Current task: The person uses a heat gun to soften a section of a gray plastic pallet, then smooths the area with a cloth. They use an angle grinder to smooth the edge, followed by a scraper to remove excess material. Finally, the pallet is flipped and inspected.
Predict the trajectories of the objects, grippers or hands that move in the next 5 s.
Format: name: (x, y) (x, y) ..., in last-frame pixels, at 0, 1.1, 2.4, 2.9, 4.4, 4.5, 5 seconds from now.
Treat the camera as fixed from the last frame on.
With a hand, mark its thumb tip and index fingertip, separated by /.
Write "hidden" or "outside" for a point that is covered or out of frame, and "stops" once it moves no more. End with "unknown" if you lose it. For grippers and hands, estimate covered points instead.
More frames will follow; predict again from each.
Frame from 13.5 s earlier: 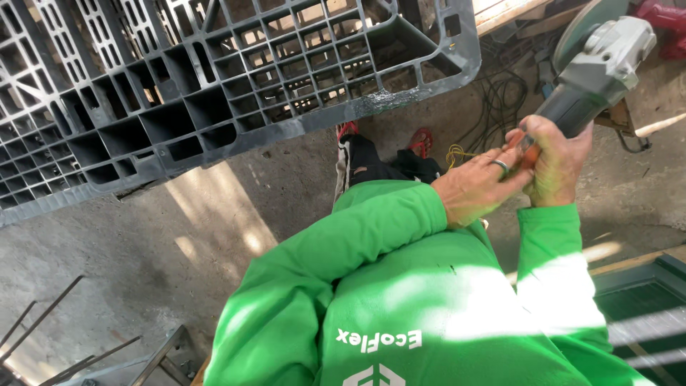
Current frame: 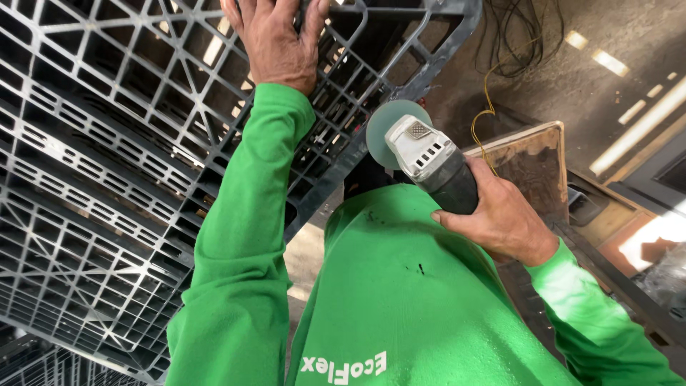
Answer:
orange and black angle grinder: (442, 177) (418, 189) (427, 181) (450, 172) (456, 163) (446, 173) (419, 195)
left hand: (325, 2)/outside outside outside outside outside outside outside
right hand: (441, 212)/(460, 151) (396, 216)/(411, 178) (422, 210)/(402, 184) (455, 202)/(419, 163) (433, 194)/(454, 153) (424, 212)/(442, 163) (408, 229)/(430, 186)

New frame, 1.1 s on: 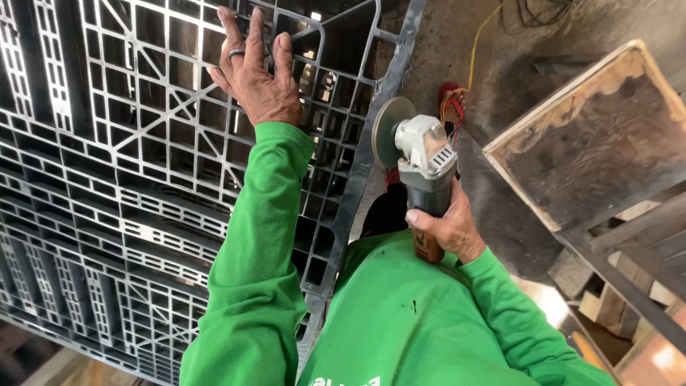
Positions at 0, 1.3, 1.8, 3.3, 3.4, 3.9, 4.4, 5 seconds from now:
orange and black angle grinder: (429, 180) (428, 171) (445, 156) (450, 144) (443, 158) (429, 186) (461, 127) (454, 156)
left hand: (287, 38)/(261, 12) (287, 16)/outside (291, 15)/outside (296, 35)/(281, 27) (295, 38)/(286, 40) (293, 37)/(288, 39) (297, 38)/(291, 43) (297, 37)/(280, 20)
right hand: (410, 212)/(421, 172) (428, 201)/(409, 181) (455, 183)/(415, 157) (434, 182)/(448, 135) (430, 202)/(440, 149) (427, 222)/(440, 174) (450, 169)/(475, 123) (446, 190)/(464, 140)

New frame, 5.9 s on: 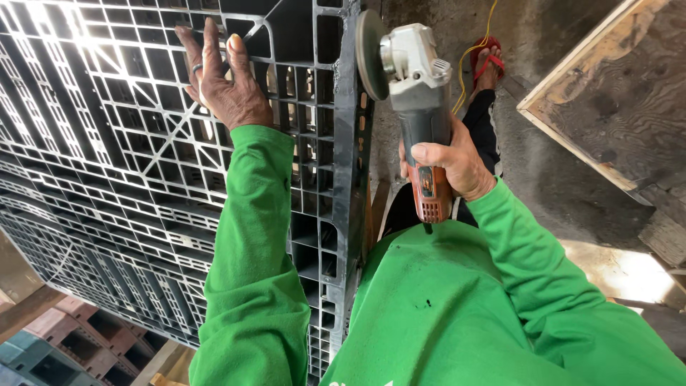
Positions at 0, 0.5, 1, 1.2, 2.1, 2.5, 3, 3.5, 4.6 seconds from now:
orange and black angle grinder: (421, 116) (418, 176) (431, 147) (429, 135) (442, 128) (439, 86) (419, 51) (412, 63) (401, 45)
left hand: (236, 40)/(214, 23) (237, 43)/(216, 25) (240, 45)/(218, 26) (241, 46)/(221, 28) (245, 46)/(227, 37) (252, 53)/(246, 53) (278, 56)/(275, 58) (284, 53)/(284, 58) (271, 52)/(272, 66)
right hand: (420, 153)/(410, 126) (420, 205)/(403, 178) (448, 179)/(407, 162) (455, 156)/(400, 147) (440, 171)/(433, 134) (440, 142)/(451, 86) (455, 112)/(445, 22) (450, 101)/(435, 20) (437, 93)/(426, 22)

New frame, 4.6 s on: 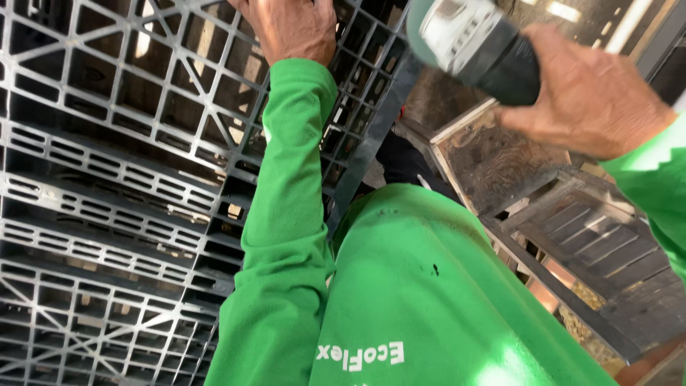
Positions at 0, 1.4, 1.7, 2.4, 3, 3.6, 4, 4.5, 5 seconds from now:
orange and black angle grinder: (495, 59) (536, 62) (507, 139) (512, 102) (514, 91) (489, 140) (488, 129) (495, 117) (526, 84)
right hand: (508, 113)/(528, 52) (524, 129)/(557, 52) (501, 193)/(524, 130) (508, 161)/(530, 95) (525, 152)/(545, 87) (498, 189)/(506, 122) (496, 171)/(506, 103) (500, 164)/(507, 92) (533, 139)/(550, 67)

